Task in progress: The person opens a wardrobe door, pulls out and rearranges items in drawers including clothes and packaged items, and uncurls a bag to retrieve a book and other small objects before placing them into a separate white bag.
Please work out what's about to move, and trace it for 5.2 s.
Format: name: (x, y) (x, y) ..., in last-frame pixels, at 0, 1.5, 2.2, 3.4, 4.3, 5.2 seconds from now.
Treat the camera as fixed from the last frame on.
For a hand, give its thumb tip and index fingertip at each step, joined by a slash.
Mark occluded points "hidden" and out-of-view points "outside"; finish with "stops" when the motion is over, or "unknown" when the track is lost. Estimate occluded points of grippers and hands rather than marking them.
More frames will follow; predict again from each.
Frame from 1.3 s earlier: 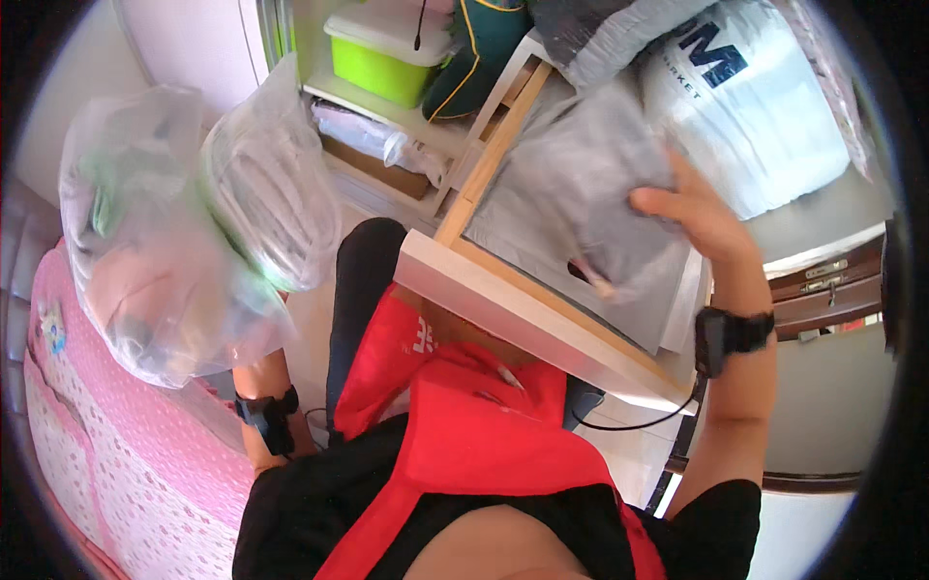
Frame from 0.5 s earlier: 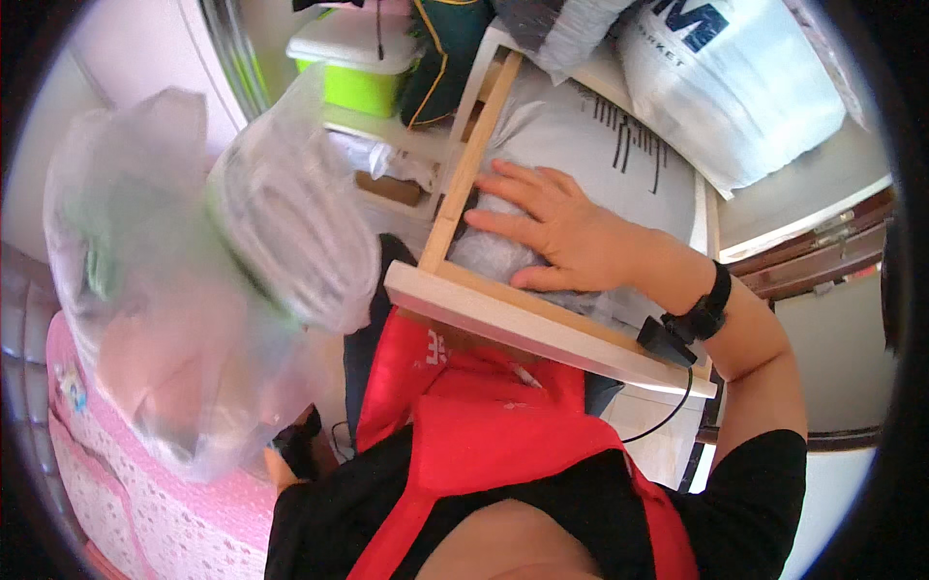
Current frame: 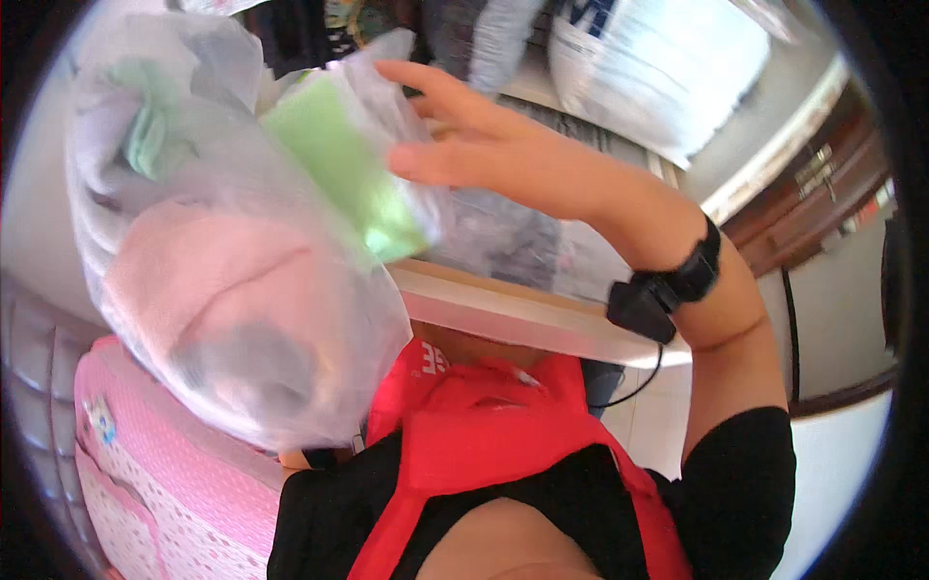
clear bag of gray clothing: (493, 239) (493, 239) (493, 239) (493, 239) (501, 244) (536, 154)
packaged green cloth: (356, 159) (615, 278) stops
clear bag of beige and white undergarments: (218, 254) (547, 138) (600, 189) (635, 162) (750, 273) (748, 279)
left hand: (215, 273)/(252, 214) (500, 135)/(524, 126) (532, 205)/(584, 148) (582, 179)/(625, 188) (456, 274)/(513, 199) (504, 172)/(567, 137)
right hand: (398, 174)/(400, 76) (638, 192)/(636, 101) (637, 172)/(637, 121) (656, 184)/(669, 113) (749, 333)/(741, 298) (753, 341)/(742, 302)

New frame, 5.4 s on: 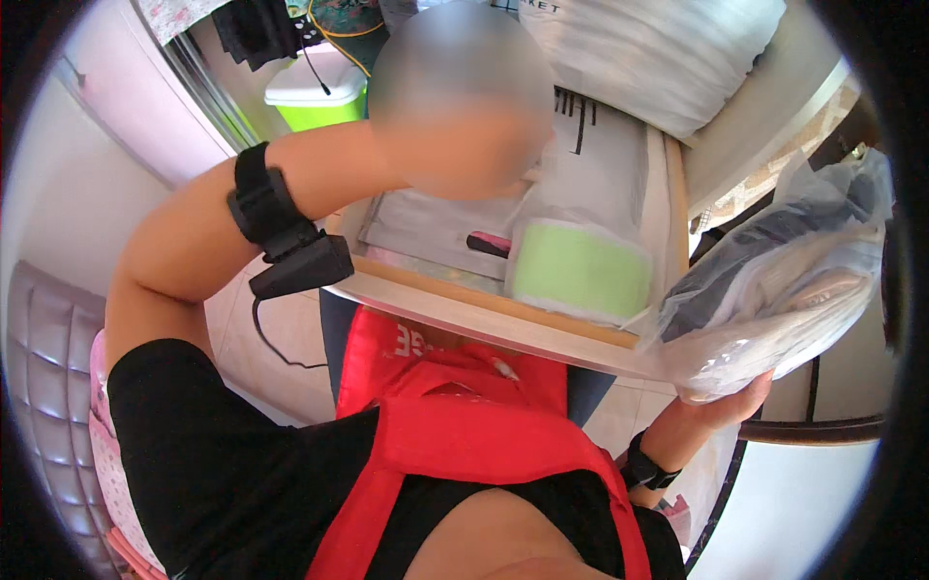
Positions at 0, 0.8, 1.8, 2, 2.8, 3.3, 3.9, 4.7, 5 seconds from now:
clear bag of gray clothing: (474, 129) (448, 130) stops
packaged green cloth: (581, 270) (581, 270) (438, 246) (436, 182) stops
clear bag of beige and white undergarments: (769, 287) (762, 268) (753, 262) (742, 259) (609, 218) (603, 223) (597, 236) (595, 181) (595, 181)
pale wooden drawer: (476, 316) (476, 316) (476, 316) (476, 316) (476, 316) (476, 316) (476, 316) (482, 319) (490, 282)
left hand: (501, 177)/(551, 128) (559, 286)/(619, 248) (449, 250)/(505, 226) (523, 190)/(558, 108) (472, 243)/(523, 163) (468, 233)/(513, 155) (528, 250)/(597, 138) (475, 313)/(521, 283) (480, 278)/(514, 241)
right hand: (765, 367)/(760, 318) (771, 343)/(760, 302) (772, 337)/(759, 301) (765, 331)/(752, 293) (661, 229)/(661, 194) (642, 255)/(674, 198) (614, 284)/(630, 170) (598, 359)/(607, 320) (611, 315)/(626, 281)

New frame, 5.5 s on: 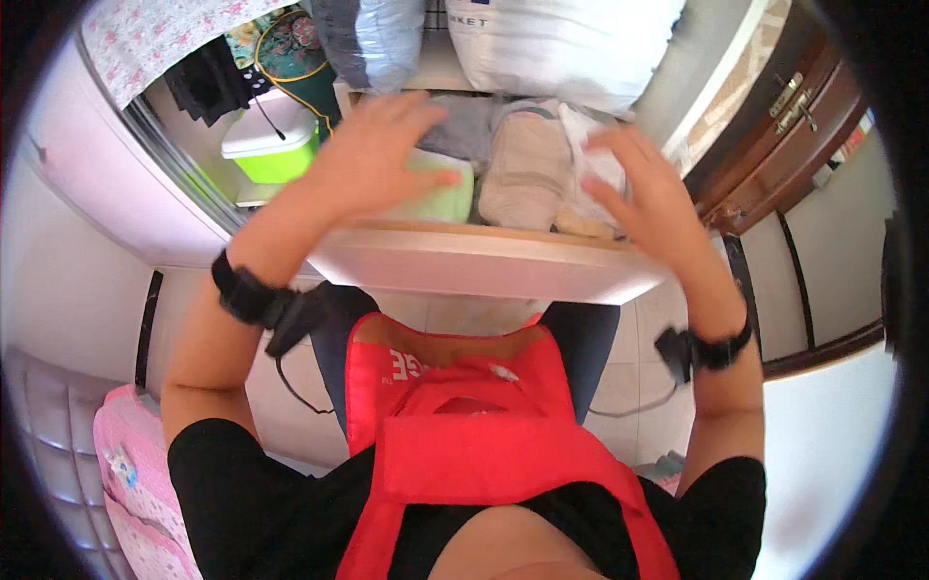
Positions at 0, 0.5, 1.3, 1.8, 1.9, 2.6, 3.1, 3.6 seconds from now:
clear bag of beige and white undergarments: (552, 167) (551, 180) (557, 176) (581, 133) (601, 101) (567, 107) (530, 76) (571, 153)
left hand: (441, 169)/(440, 102) (423, 190)/(433, 131) (482, 202)/(519, 151) (515, 184)/(505, 92) (545, 151)/(519, 63) (485, 85)/(484, 66) (471, 29)/(503, 38) (471, 154)/(450, 132)
right hand: (593, 179)/(595, 146) (559, 184)/(534, 132) (590, 133)/(606, 129) (662, 63)/(658, 61) (695, 31)/(684, 27) (667, 13)/(640, 13) (618, 95)/(611, 63) (616, 125)/(589, 81)

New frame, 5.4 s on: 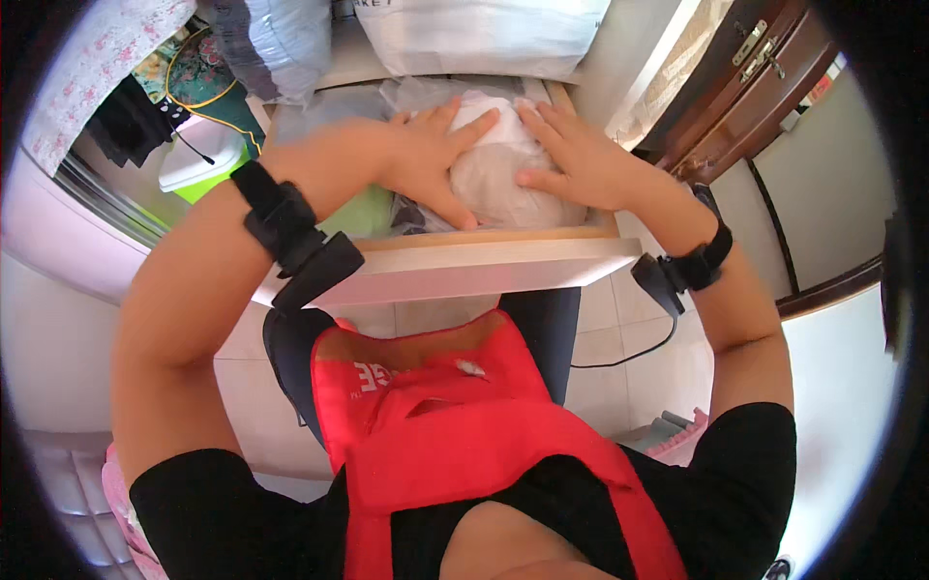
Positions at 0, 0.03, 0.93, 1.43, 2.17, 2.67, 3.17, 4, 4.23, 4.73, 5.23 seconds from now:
clear bag of beige and white undergarments: (493, 162) (489, 159) (488, 159) (490, 157) (473, 117) (483, 129) (477, 121) (476, 97) stops
pale wooden drawer: (457, 270) (457, 270) (457, 270) (457, 270) (415, 229) (417, 225) (420, 223) (414, 207) (413, 189) (415, 177) (415, 139)
left hand: (459, 227)/(488, 111) (456, 226)/(485, 110) (413, 131)/(416, 115) (428, 153)/(436, 103) (350, 210)/(343, 136) (362, 121)/(357, 87) (363, 119)/(353, 86) (363, 186)/(341, 107) (361, 166)/(342, 106) (345, 168)/(334, 131) (341, 153)/(334, 138)
right hand: (525, 171)/(531, 99) (522, 173)/(527, 101) (529, 186)/(526, 120) (544, 184)/(537, 121) (496, 203)/(501, 131) (447, 130)/(466, 88) (437, 116)/(455, 86) (463, 131)/(468, 120) (456, 121)/(461, 115) (491, 153)/(501, 152) (475, 141)/(493, 132)

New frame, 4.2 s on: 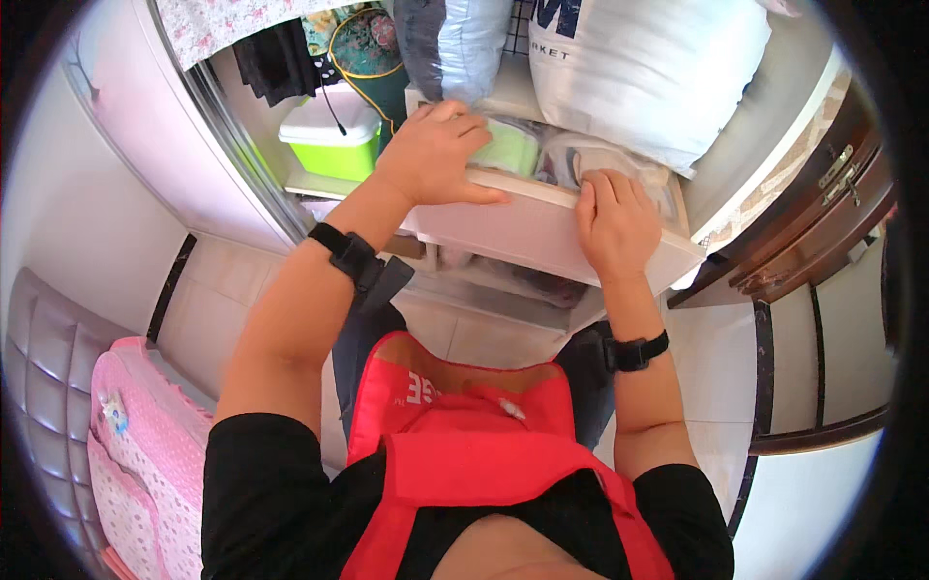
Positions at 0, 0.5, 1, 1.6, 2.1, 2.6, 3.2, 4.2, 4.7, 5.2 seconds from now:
pale wooden drawer: (534, 229) (538, 219) (543, 185) (544, 159) stops
pale wooden drawer: hidden hidden (520, 244) (520, 244) (526, 242) (507, 306) (507, 311) (524, 250) (521, 218) (515, 216)
left hand: (491, 192)/(489, 132) (474, 188)/(478, 152) (469, 174)/(468, 158) (474, 142)/(477, 138) (477, 225)/(480, 198) (452, 297)/(454, 266) (470, 310)/(499, 253) (508, 258)/(520, 241) (497, 234)/(510, 218) (513, 275)/(513, 260)
right hand: (586, 182)/(591, 178) (603, 219)/(613, 221) (589, 204)/(607, 201) (600, 177)/(607, 170) (579, 247)/(593, 230) (572, 323)/(589, 307) (576, 335)/(603, 274) (570, 250)/(576, 227) (578, 234)/(575, 229) (575, 254)/(578, 230)

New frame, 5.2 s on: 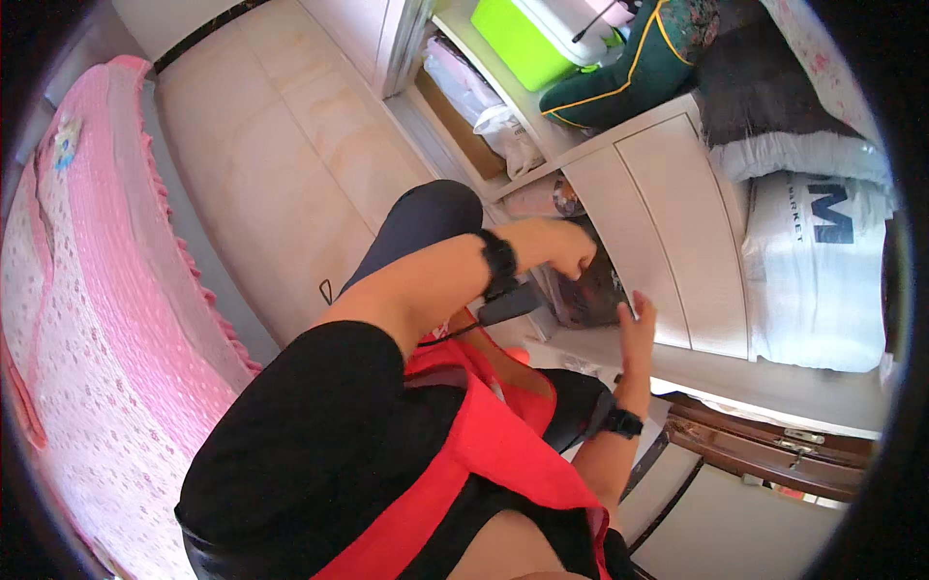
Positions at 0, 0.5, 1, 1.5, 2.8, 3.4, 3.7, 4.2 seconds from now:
white tote bag with green print: (508, 141) (508, 141) (516, 142) (512, 141) (412, 204) (401, 203) (402, 206) (394, 210)
dark patterned pouch: hidden hidden hidden hidden (362, 188) (356, 169) stops
left hand: (571, 276)/(579, 262) (494, 88)/(494, 81) (429, 195)/(430, 183) (379, 188)/(379, 172) (360, 156)/(362, 152) (401, 225)/(392, 230) (447, 216)/(443, 215) (414, 220)/(418, 209)
right hand: (623, 303)/(640, 288) (524, 230)/(540, 200) (527, 148)/(540, 161) (525, 157)/(523, 165) (457, 210)/(446, 211) (395, 262)/(391, 250) (388, 283)/(392, 269) (415, 245)/(423, 217)

